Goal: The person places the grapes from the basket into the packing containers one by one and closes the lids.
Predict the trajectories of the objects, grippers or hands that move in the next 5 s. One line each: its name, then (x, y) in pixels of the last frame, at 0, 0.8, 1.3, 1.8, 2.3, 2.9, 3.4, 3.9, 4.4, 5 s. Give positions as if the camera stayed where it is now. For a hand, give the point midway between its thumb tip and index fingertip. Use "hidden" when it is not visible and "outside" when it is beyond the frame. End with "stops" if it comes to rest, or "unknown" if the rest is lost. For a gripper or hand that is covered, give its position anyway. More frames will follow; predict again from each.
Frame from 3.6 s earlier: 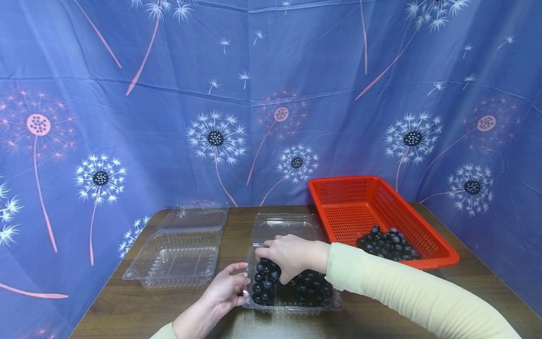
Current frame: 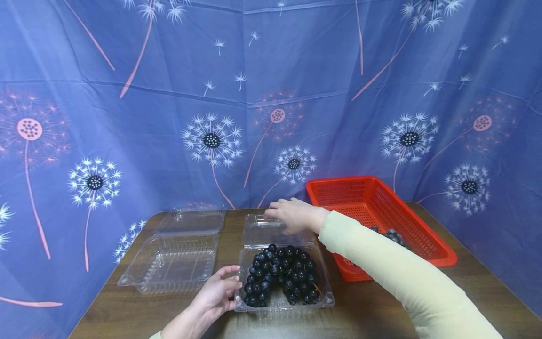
right hand: (279, 227) (271, 221) (264, 218) (268, 215) (276, 220) (286, 220) (290, 222) (292, 222) (292, 222) (293, 214)

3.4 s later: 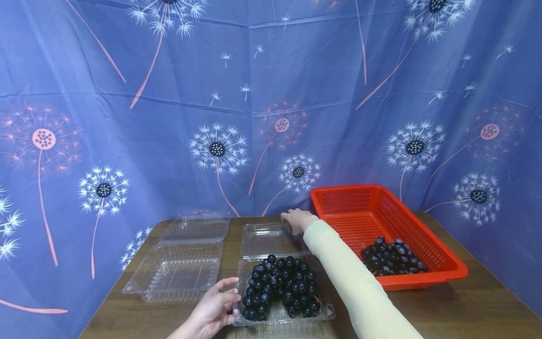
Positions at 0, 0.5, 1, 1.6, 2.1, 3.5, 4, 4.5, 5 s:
right hand: (294, 230) (296, 230) (297, 230) (297, 221) (297, 215) (294, 198) (293, 196) stops

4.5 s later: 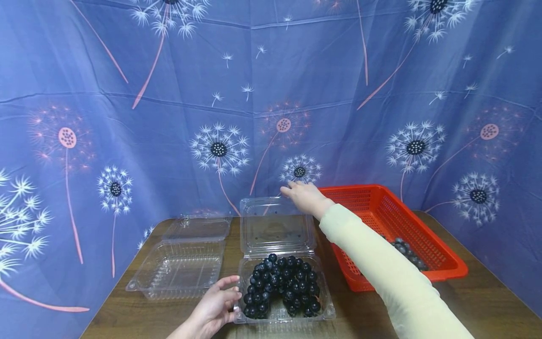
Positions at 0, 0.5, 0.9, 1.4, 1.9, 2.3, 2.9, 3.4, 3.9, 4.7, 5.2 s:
right hand: (294, 195) (296, 194) (299, 195) (301, 199) (302, 201) (302, 204) (304, 211) (305, 216) (307, 219) (309, 226) (308, 234)

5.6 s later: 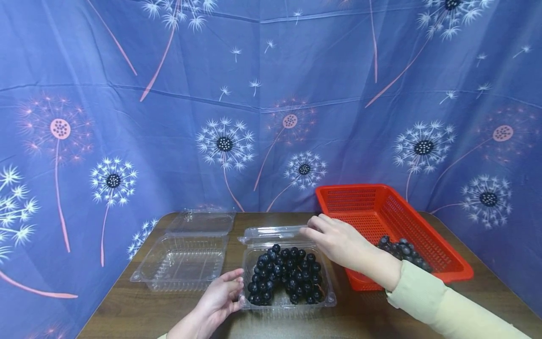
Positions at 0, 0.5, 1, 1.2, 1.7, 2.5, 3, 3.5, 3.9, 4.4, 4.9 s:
right hand: (312, 237) (313, 247) (315, 256) (315, 260) (313, 274) (315, 293) (315, 299) (315, 302) (315, 304) (317, 302) (319, 307)

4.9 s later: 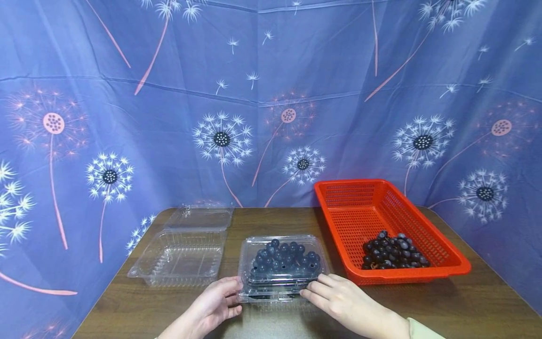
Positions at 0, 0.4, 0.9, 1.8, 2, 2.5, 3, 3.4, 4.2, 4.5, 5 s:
right hand: (316, 303) (314, 297) (312, 294) (313, 297) (317, 293) (327, 286) (334, 288) (338, 293) (333, 294) (332, 292) (331, 284)

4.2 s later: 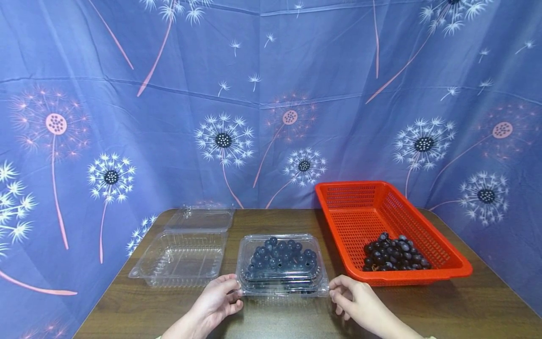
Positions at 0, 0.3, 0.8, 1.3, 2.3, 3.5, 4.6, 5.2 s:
clear plastic clamshell container: (282, 266) (281, 266) (282, 266) (281, 266) (280, 266) (281, 265) (281, 259) (281, 254)
bunch of dark grapes: (263, 262) (263, 262) (263, 262) (263, 262) (263, 262) (263, 262) (265, 254) (265, 249)
left hand: (242, 286) (243, 286) (242, 285) (243, 285) (243, 286) (246, 285) (246, 281) (248, 274)
right hand: (335, 296) (333, 294) (333, 286) (332, 284) (328, 287) (328, 283) (328, 274) (327, 268)

